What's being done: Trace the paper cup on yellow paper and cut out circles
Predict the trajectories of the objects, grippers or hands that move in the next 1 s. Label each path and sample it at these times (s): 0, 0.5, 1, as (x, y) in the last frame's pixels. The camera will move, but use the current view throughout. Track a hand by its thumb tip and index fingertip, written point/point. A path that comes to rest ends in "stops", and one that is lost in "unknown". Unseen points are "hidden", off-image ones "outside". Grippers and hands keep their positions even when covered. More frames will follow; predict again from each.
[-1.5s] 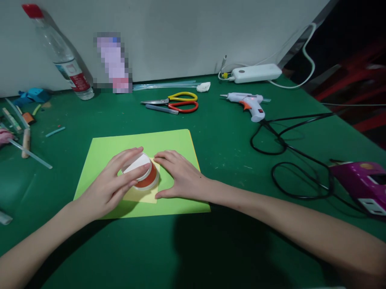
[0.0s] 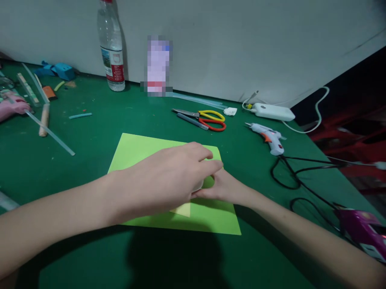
red and white paper cup: (197, 187) (193, 176) (191, 175)
left hand: (197, 177)/(215, 173) (186, 193)/(207, 168) (192, 196)/(204, 170)
right hand: (186, 194)/(178, 169) (188, 192)/(176, 162) (194, 118)/(193, 117)

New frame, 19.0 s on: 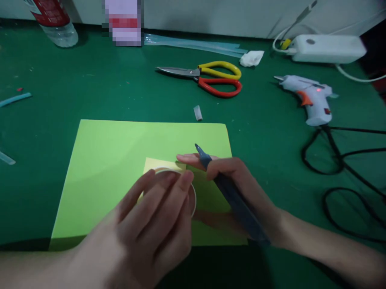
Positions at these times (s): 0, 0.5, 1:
red and white paper cup: (174, 191) (186, 205) hidden
blue-gray marker pen: (232, 195) (224, 203) (237, 211)
left hand: (168, 223)/(190, 201) (173, 225)/(192, 205) (232, 193)/(243, 137)
right hand: (189, 206)/(200, 178) (182, 240)/(199, 181) (196, 229)/(211, 180)

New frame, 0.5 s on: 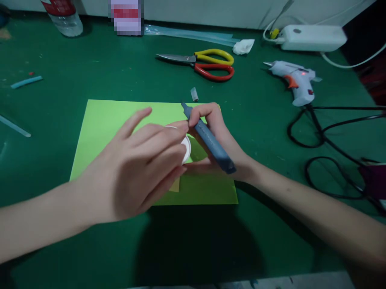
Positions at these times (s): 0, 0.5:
blue-gray marker pen: (210, 140) (221, 151)
left hand: (170, 161)/(186, 151) (218, 138)/(227, 95)
right hand: (177, 172)/(191, 131) (189, 170)/(202, 134)

